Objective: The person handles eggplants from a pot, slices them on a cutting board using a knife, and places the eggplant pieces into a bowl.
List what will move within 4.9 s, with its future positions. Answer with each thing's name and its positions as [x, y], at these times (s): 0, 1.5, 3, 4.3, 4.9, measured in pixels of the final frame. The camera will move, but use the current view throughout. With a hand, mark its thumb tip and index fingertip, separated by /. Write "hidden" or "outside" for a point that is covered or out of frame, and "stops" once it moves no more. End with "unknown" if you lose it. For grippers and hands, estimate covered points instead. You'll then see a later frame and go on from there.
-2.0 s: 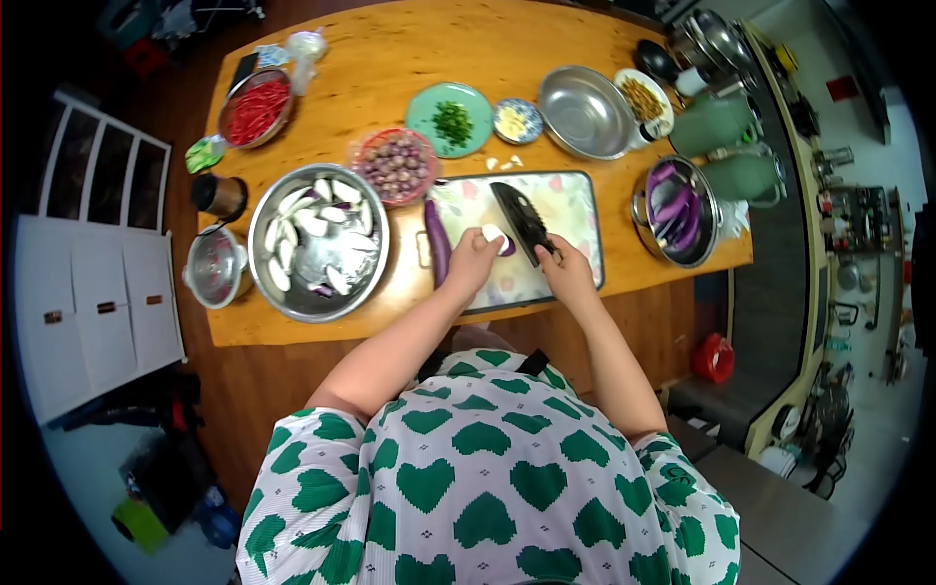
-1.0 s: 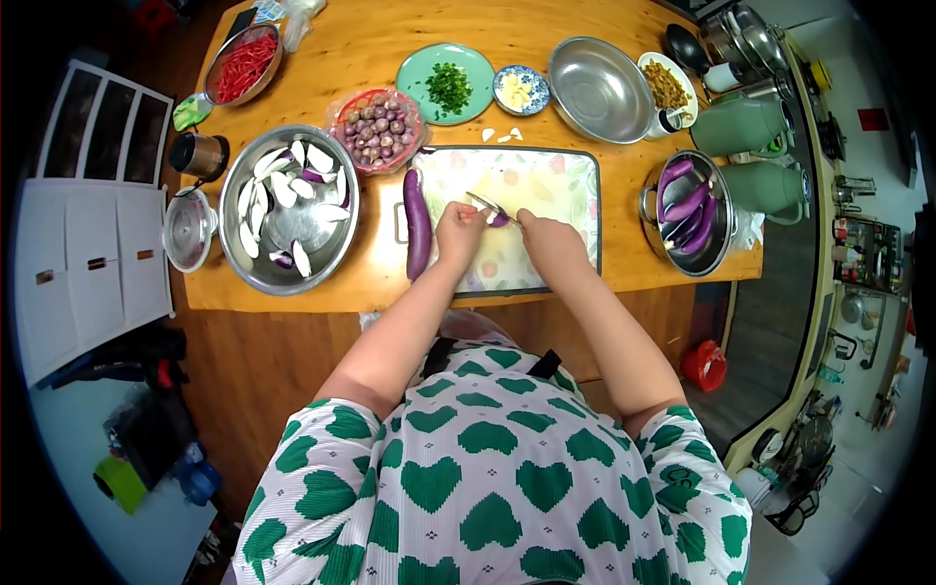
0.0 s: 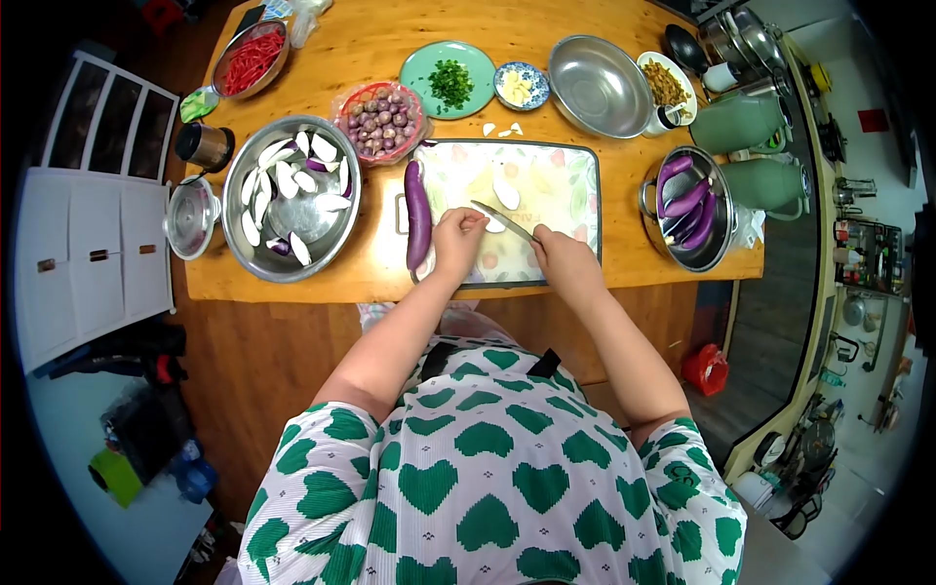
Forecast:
dark kitchen cleaver: [506, 222] [492, 229] [362, 212] [352, 164] [473, 184]
eggplant end chunk: [491, 224] [485, 235] [321, 216] hidden hidden
white eggplant wedges: [506, 192] [506, 192] [308, 209] hidden hidden
left hand: [484, 222]/[479, 219] [474, 234]/[475, 231] [341, 222]/[305, 188] [296, 222]/[284, 176] [431, 233]/[407, 205]
right hand: [536, 246]/[544, 245] [516, 252]/[525, 251] [384, 236]/[392, 226] [374, 199]/[385, 192] [497, 216]/[506, 208]

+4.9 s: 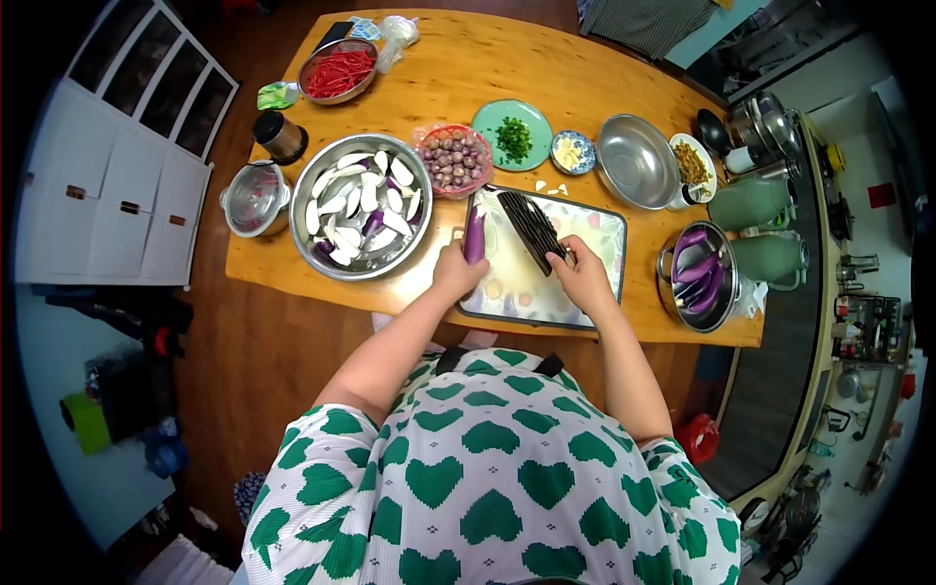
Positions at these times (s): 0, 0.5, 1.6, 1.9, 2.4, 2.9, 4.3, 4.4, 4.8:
dark kitchen cleaver: [532, 228] [517, 243] [504, 243] [503, 245] [456, 245] [319, 237] [521, 246] [529, 249] [531, 240]
long purple eggplant: [474, 241] [494, 267] [498, 262] [496, 261] [437, 285] [315, 272] [502, 262] [508, 263] [516, 258]
left hand: [481, 265]/[462, 238] [499, 278]/[485, 243] [510, 287]/[488, 247] [511, 287]/[483, 245] [441, 260]/[451, 260] [326, 266]/[315, 244] [502, 275]/[499, 252] [509, 276]/[505, 253] [511, 278]/[507, 255]
right hand: [548, 257]/[554, 252] [536, 273]/[539, 262] [521, 273]/[523, 267] [522, 275]/[522, 269] [501, 269]/[481, 249] [374, 242]/[331, 227] [543, 275]/[545, 269] [550, 271]/[555, 272] [548, 259]/[553, 262]

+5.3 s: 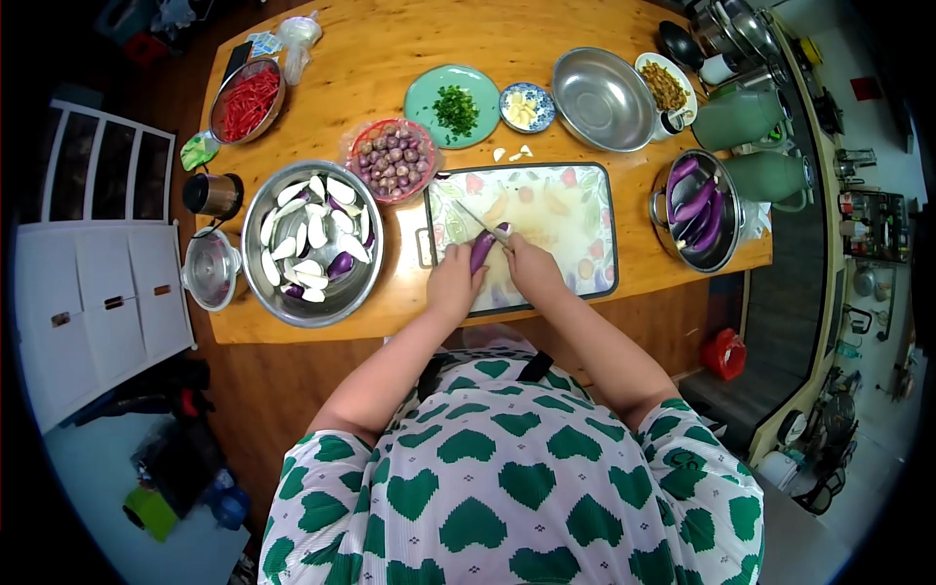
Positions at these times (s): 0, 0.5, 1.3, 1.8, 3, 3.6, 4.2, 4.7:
dark kitchen cleaver: [484, 225] [573, 203] [545, 222] [391, 224] [245, 345] [269, 310] [251, 337] [264, 321]
long purple eggplant: [478, 253] [438, 267] [468, 242] [371, 281] [252, 285] [263, 339] [260, 278] [252, 278]
small eggplant tip: [503, 230] [512, 227] [514, 151] stops
left hand: [486, 269]/[472, 243] [512, 236]/[518, 214] [480, 258]/[463, 230] [337, 249]/[380, 243] [260, 314]/[274, 314] [236, 310]/[271, 328] [279, 316]/[285, 310] [263, 311]/[277, 309]
right hand: [505, 249]/[514, 251] [576, 233]/[586, 241] [559, 256]/[564, 243] [453, 271]/[424, 245] [296, 340]/[243, 341] [321, 302]/[268, 298] [300, 323]/[249, 322] [314, 305]/[263, 305]

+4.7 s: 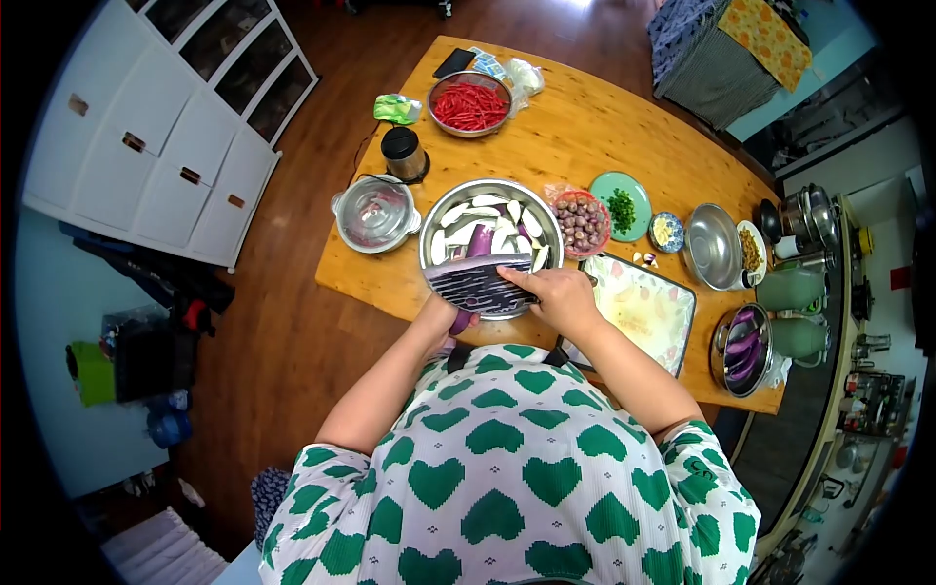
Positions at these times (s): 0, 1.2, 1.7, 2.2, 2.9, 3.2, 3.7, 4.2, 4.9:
dark kitchen cleaver: [481, 284] [502, 267] [478, 288] [491, 290] [514, 252] [474, 289] [488, 283] [473, 277] [465, 288]
long purple eggplant: [478, 246] [467, 312] [468, 322] [464, 323] [460, 305] [473, 321] [465, 314] [477, 317] [473, 319]
left hand: [470, 276]/[484, 282] [458, 281]/[483, 311] [471, 283]/[486, 283] [461, 280]/[479, 280] [447, 273]/[475, 290] [473, 277]/[484, 276] [446, 270]/[473, 283] [468, 279]/[484, 284] [471, 274]/[481, 270]
right hand: [534, 294]/[501, 271] [541, 283]/[520, 262] [527, 307]/[499, 281] [540, 305]/[513, 280] [551, 284]/[534, 260] [527, 307]/[498, 281] [537, 302]/[510, 275] [522, 298]/[496, 270] [516, 308]/[488, 280]

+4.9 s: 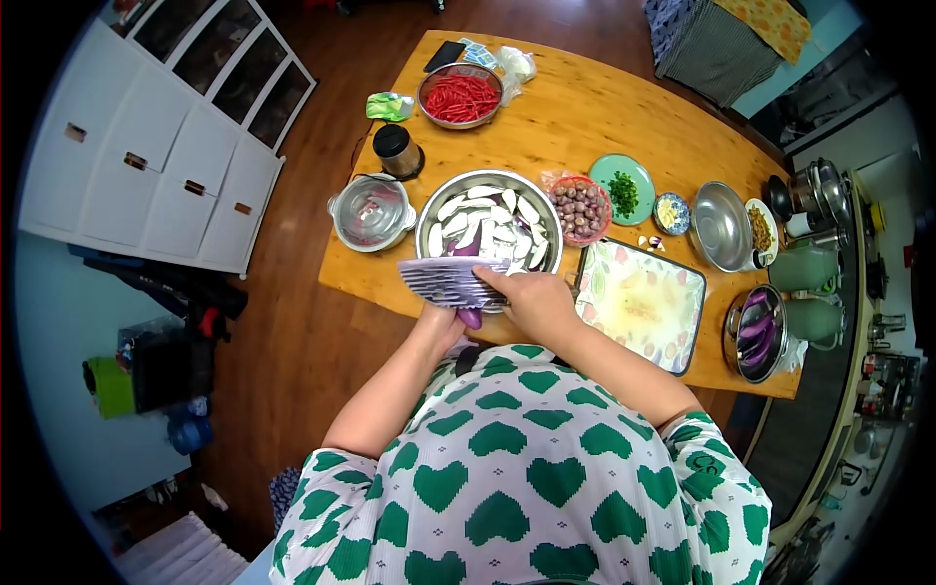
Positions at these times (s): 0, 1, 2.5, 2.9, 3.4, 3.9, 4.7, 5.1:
dark kitchen cleaver: [456, 282] [494, 253] [459, 273] [464, 266] [505, 237] [509, 250] [659, 305] [651, 320]
long purple eggplant: [468, 313] [455, 302] [444, 228] [452, 314] [447, 292] [449, 280] [636, 300] [651, 304]
left hand: [464, 267]/[474, 263] [439, 277]/[463, 283] [465, 270]/[461, 248] [457, 258]/[471, 259] [440, 263]/[475, 283] [438, 252]/[472, 262] [605, 310]/[617, 291] [618, 311]/[623, 296]
right hand: [510, 301]/[479, 272] [533, 272]/[520, 253] [530, 283]/[490, 248] [534, 271]/[491, 243] [550, 265]/[530, 240] [539, 276]/[529, 251] [672, 334]/[670, 323] [664, 339]/[662, 334]

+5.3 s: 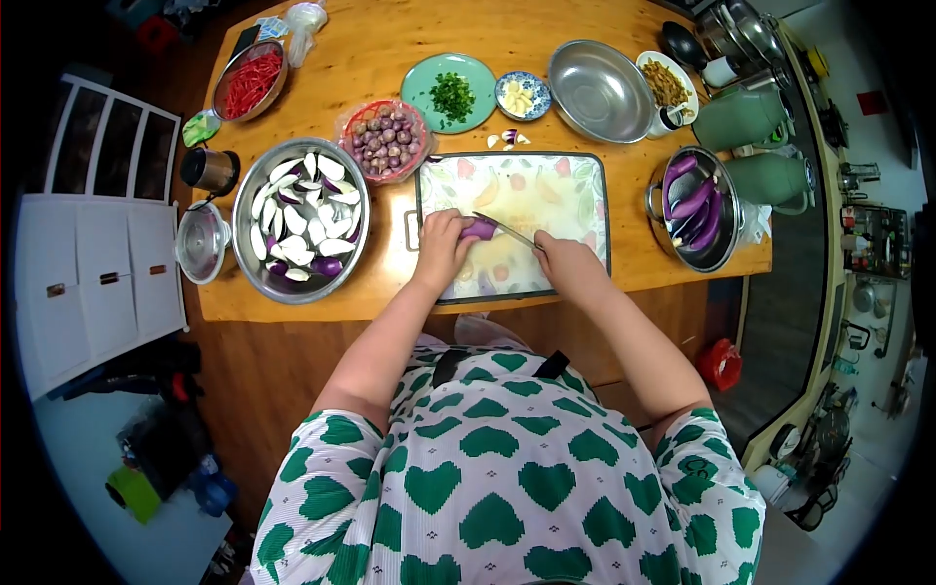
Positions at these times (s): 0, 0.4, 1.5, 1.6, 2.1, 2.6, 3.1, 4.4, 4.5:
dark kitchen cleaver: [507, 231] [479, 213] [508, 236] [510, 236] [481, 232] [572, 193] [561, 210] [504, 234] [504, 230]
long purple eggplant: [477, 230] [471, 231] [481, 246] [481, 247] [479, 252] [477, 258] [477, 258] [449, 264] [449, 257]
white eggplant slice: hidden hidden [490, 220] [490, 220] [490, 220] [489, 215] [338, 208] hidden hidden
left hand: [474, 239]/[469, 221] [475, 241]/[467, 226] [476, 256]/[478, 236] [476, 256]/[478, 237] [473, 264]/[476, 248] [487, 219]/[479, 196] [336, 213]/[333, 192] [474, 276]/[475, 258] [475, 270]/[477, 253]
right hand: [538, 252]/[543, 249] [502, 232]/[509, 227] [539, 252]/[550, 249] [542, 252]/[552, 249] [515, 251]/[520, 249] [584, 224]/[594, 232] [576, 238]/[587, 244] [530, 249]/[540, 249] [533, 246]/[542, 246]

